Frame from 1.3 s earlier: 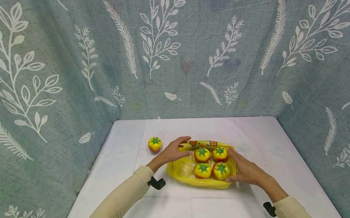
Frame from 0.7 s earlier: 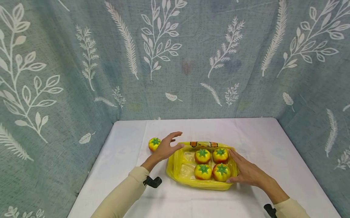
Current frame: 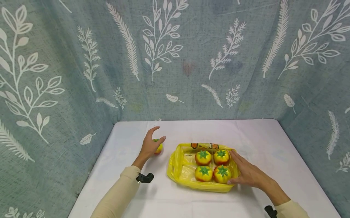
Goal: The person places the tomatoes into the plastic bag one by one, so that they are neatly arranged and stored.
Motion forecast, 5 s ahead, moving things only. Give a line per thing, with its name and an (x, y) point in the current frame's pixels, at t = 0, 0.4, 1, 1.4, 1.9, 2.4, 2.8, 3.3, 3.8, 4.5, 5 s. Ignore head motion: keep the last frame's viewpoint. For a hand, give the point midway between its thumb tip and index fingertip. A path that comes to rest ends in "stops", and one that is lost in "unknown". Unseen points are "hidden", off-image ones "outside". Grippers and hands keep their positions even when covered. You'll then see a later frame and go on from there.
yellow-red tomato with green top: (156, 147) (156, 147) (156, 147) (156, 147) (156, 146) (156, 146) (155, 146) (156, 146) (158, 145) (167, 144) (175, 145)
left hand: (156, 131) (152, 133) (148, 136) (150, 139) (151, 141) (151, 143) (150, 144) (150, 145) (152, 145) (161, 143) (169, 144)

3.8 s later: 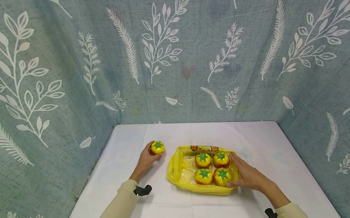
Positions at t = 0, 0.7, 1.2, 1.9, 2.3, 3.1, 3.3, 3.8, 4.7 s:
yellow-red tomato with green top: (158, 148) (166, 146) (174, 148) (184, 155) (184, 160) (187, 167) (188, 168) (188, 170) (188, 173)
left hand: (152, 147) (161, 145) (169, 147) (178, 155) (179, 159) (182, 166) (182, 167) (182, 169) (182, 171)

